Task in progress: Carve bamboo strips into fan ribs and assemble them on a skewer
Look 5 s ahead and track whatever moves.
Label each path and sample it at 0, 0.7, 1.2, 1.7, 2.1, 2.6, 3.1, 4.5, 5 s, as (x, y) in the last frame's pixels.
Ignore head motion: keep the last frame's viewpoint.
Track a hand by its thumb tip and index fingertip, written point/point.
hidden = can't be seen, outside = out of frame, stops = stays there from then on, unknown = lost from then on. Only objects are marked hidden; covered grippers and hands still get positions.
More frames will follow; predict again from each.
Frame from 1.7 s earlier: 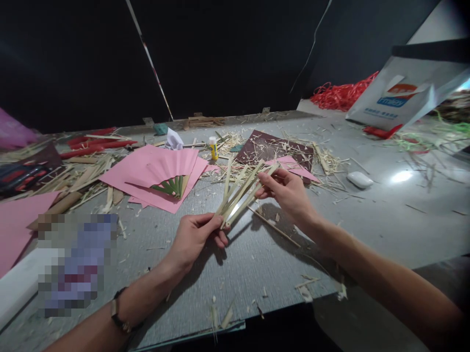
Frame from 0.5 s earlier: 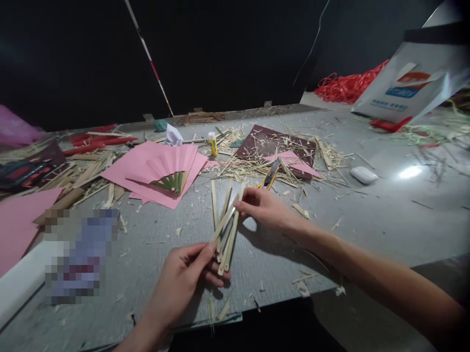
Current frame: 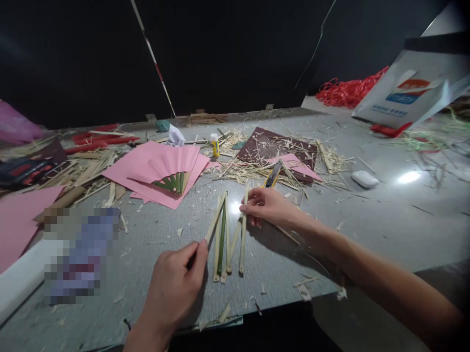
thin round bamboo skewer: (283, 231) (283, 231) (283, 231) (283, 231) (283, 231) (283, 231) (283, 231) (298, 196) (301, 207)
flat bamboo fan rib: (215, 219) (211, 217) (202, 224) (202, 223) (200, 225) (199, 224) (200, 223) (195, 239) (196, 237)
flat bamboo fan rib: (217, 244) (211, 232) (207, 225) (207, 224) (206, 235) (210, 235) stops
flat bamboo fan rib: (228, 235) (229, 231) (229, 229) (229, 217) stops
flat bamboo fan rib: (233, 246) (233, 246) (233, 246) (233, 246) (229, 241) (227, 236) stops
left hand: (207, 245)/(200, 275) (220, 288)/(229, 260) (218, 292)/(227, 259) (212, 283)/(220, 255) (209, 273)/(210, 245) (211, 274)/(214, 249) (214, 277)/(217, 248) (164, 266)/(188, 258) (191, 261)/(204, 257)
right hand: (233, 209)/(246, 210) (231, 208)/(225, 217) (232, 206)/(231, 209) (233, 200)/(236, 204) (243, 230)/(231, 228) (250, 231)/(237, 225) (260, 267)/(246, 247) (289, 197)/(287, 199) (286, 210)/(288, 207)

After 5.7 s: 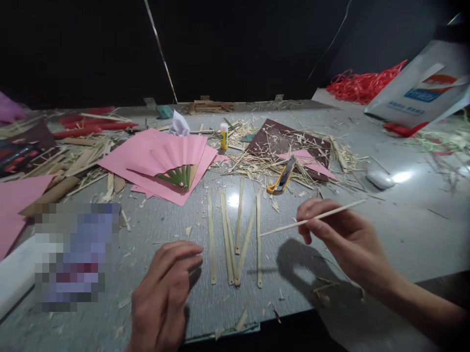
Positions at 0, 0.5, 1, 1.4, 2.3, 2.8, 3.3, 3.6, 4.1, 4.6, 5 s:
thin round bamboo skewer: (314, 218) (248, 260) (246, 283) (254, 318) (258, 240) (260, 252) (256, 255) (276, 260) (304, 252) (287, 256) (279, 257)
flat bamboo fan rib: (211, 238) (211, 238) (210, 235) (210, 235) (214, 231) (213, 234) (212, 235) (214, 213) (256, 213) (224, 197) (213, 205)
left hand: (183, 272)/(207, 267) (200, 290)/(222, 278) (202, 293)/(220, 281) (202, 292)/(220, 283) (217, 282)/(223, 277) (217, 281)/(226, 282) (218, 282)/(228, 288) (215, 273)/(221, 268) (232, 264)/(234, 261) (224, 233)/(208, 241) (229, 240)/(223, 244)
right hand: (305, 223)/(304, 223) (239, 267)/(234, 270) (244, 287)/(224, 294) (243, 304)/(225, 317) (255, 245)/(253, 247) (251, 260)/(246, 264) (243, 268)/(237, 271) (263, 268)/(247, 269) (291, 253)/(278, 255) (278, 251)/(259, 251) (271, 248)/(256, 251)

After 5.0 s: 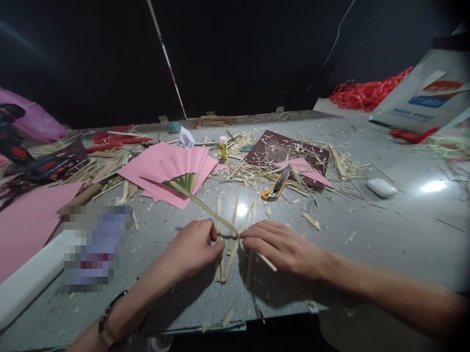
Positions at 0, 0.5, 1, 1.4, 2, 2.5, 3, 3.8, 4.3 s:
thin round bamboo skewer: (260, 255) (270, 236) (270, 223) (275, 245) (273, 250) (267, 253) (260, 251) (276, 250) (284, 238)
flat bamboo fan rib: (208, 208) (219, 195) (241, 189) (244, 196) (235, 199) (229, 200) (229, 205) (225, 194) (230, 195)
flat bamboo fan rib: (220, 235) (208, 217) (211, 197) (206, 205) (207, 205) (204, 210) (207, 209) (192, 213) (200, 200)
flat bamboo fan rib: (222, 246) (222, 246) (222, 246) (222, 246) (222, 246) (222, 246) (208, 252) (215, 217) (215, 217)
flat bamboo fan rib: (234, 249) (234, 249) (234, 249) (234, 249) (234, 249) (234, 249) (242, 249) (238, 274) (238, 274)
left hand: (222, 242)/(216, 245) (215, 226)/(208, 231) (223, 220)/(213, 210) (223, 212)/(217, 220) (224, 212)/(217, 221) (226, 216)/(220, 221) (228, 217)/(223, 226) (241, 238)/(237, 238) (243, 244)/(244, 244)
right hand: (254, 247)/(241, 250) (264, 234)/(249, 236) (263, 227)/(254, 227) (266, 244)/(254, 247) (265, 249)/(251, 253) (266, 248)/(247, 252) (263, 246)/(245, 253) (269, 247)/(252, 247) (271, 241)/(260, 243)

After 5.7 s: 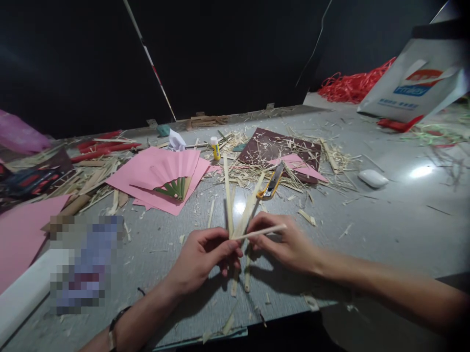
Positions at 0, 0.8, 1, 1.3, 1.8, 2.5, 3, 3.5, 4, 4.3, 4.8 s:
thin round bamboo skewer: (258, 233) (281, 256) (284, 243) (278, 225) (275, 231) (279, 261) (283, 273) (280, 245) (285, 250) (283, 248) (279, 234)
flat bamboo fan rib: (251, 203) (252, 213) (248, 219) (247, 225) (243, 225) (237, 214) (239, 213) (244, 219) (241, 223) (243, 230) (241, 222)
flat bamboo fan rib: (228, 197) (231, 204) (232, 207) (224, 212) (219, 214) (219, 210) (218, 209) (233, 205) (226, 206) (224, 210) (231, 207)
flat bamboo fan rib: (230, 210) (230, 210) (230, 210) (230, 210) (218, 221) hidden hidden (219, 225) stops
left hand: (241, 240)/(243, 251) (247, 257)/(243, 271) (248, 263)/(241, 270) (244, 260)/(245, 266) (239, 261)/(246, 271) (243, 246)/(236, 269) (242, 248)/(235, 272) (244, 261)/(238, 258) (242, 262)/(242, 270) (241, 267)/(238, 272) (238, 261)/(235, 245)
right hand: (248, 238)/(249, 239) (255, 265)/(258, 253) (254, 255)/(249, 256) (257, 241)/(252, 247) (252, 248)/(247, 252) (253, 268)/(244, 271) (255, 274)/(241, 277) (254, 253)/(246, 253) (257, 265)/(246, 266) (256, 265)/(246, 266) (259, 247)/(252, 250)

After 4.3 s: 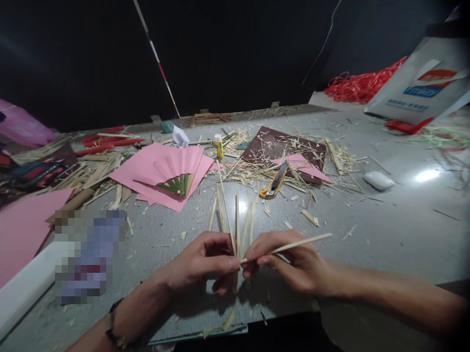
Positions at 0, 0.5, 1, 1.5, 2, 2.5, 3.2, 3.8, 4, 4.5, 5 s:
thin round bamboo skewer: (286, 247) (282, 233) (281, 240) (287, 256) (283, 250) (288, 248) (292, 218) (289, 231) (291, 231) (293, 247) (286, 250)
flat bamboo fan rib: (246, 228) (243, 219) (246, 223) (230, 228) (230, 227) (239, 224) (256, 202) (252, 207) (254, 208) (252, 212) (249, 211)
flat bamboo fan rib: (227, 207) (234, 205) (224, 211) (222, 214) (220, 211) (231, 210) (251, 192) (246, 199) (249, 199) (245, 204) (241, 205)
flat bamboo fan rib: (212, 219) (212, 219) (212, 219) (212, 219) (212, 219) (212, 219) (208, 238) (204, 214) (215, 218) (200, 211) (203, 213)
left hand: (243, 264)/(240, 270) (240, 259)/(237, 242) (240, 265)/(244, 263) (236, 268)/(242, 270) (238, 267)/(241, 270) (239, 270)/(248, 264) (212, 231)/(199, 241) (212, 216)/(203, 228) (216, 224)/(210, 222) (223, 221)/(213, 221) (228, 226)/(216, 224)
right hand: (258, 264)/(248, 264) (261, 246)/(255, 248) (258, 254)/(249, 256) (260, 271)/(249, 270) (257, 264)/(246, 263) (259, 265)/(250, 265) (264, 223)/(257, 224) (258, 240)/(251, 237) (260, 239)/(251, 237) (261, 251)/(251, 249) (258, 253)/(245, 253)

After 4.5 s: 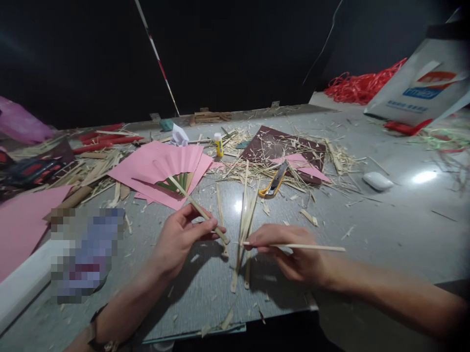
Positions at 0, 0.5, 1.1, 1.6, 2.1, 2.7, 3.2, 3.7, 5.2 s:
thin round bamboo skewer: (292, 246) (285, 249) (264, 266) (285, 251) (290, 242) (286, 225) (286, 234) (282, 234) (191, 207)
flat bamboo fan rib: (252, 211) (249, 210) (243, 205) (246, 203) (240, 209) (247, 203) (248, 207) (249, 210) (233, 196)
flat bamboo fan rib: (245, 202) (240, 204) (231, 203) (237, 196) (231, 201) (241, 191) (240, 198) (241, 200) (229, 188)
flat bamboo fan rib: (200, 209) (202, 212) (206, 213) (222, 202) (215, 212) (230, 194) (229, 197) (229, 198) (225, 194)
flat bamboo fan rib: (221, 219) (221, 219) (221, 219) (221, 219) (221, 219) (221, 219) (208, 231) (206, 198) (222, 190)
left hand: (222, 219)/(212, 219) (227, 225)/(216, 222) (233, 229)/(219, 227) (238, 243)/(236, 245) (240, 252)/(241, 264) (224, 228)/(213, 233) (211, 244)/(204, 252) (222, 222)/(211, 233) (223, 219)/(220, 224)
right hand: (260, 250)/(250, 248) (257, 252)/(244, 252) (251, 260)/(240, 264) (260, 250)/(243, 252) (261, 249)/(250, 252) (261, 231)/(252, 234) (257, 241)/(248, 240) (254, 242)/(246, 241) (280, 188)/(282, 183)

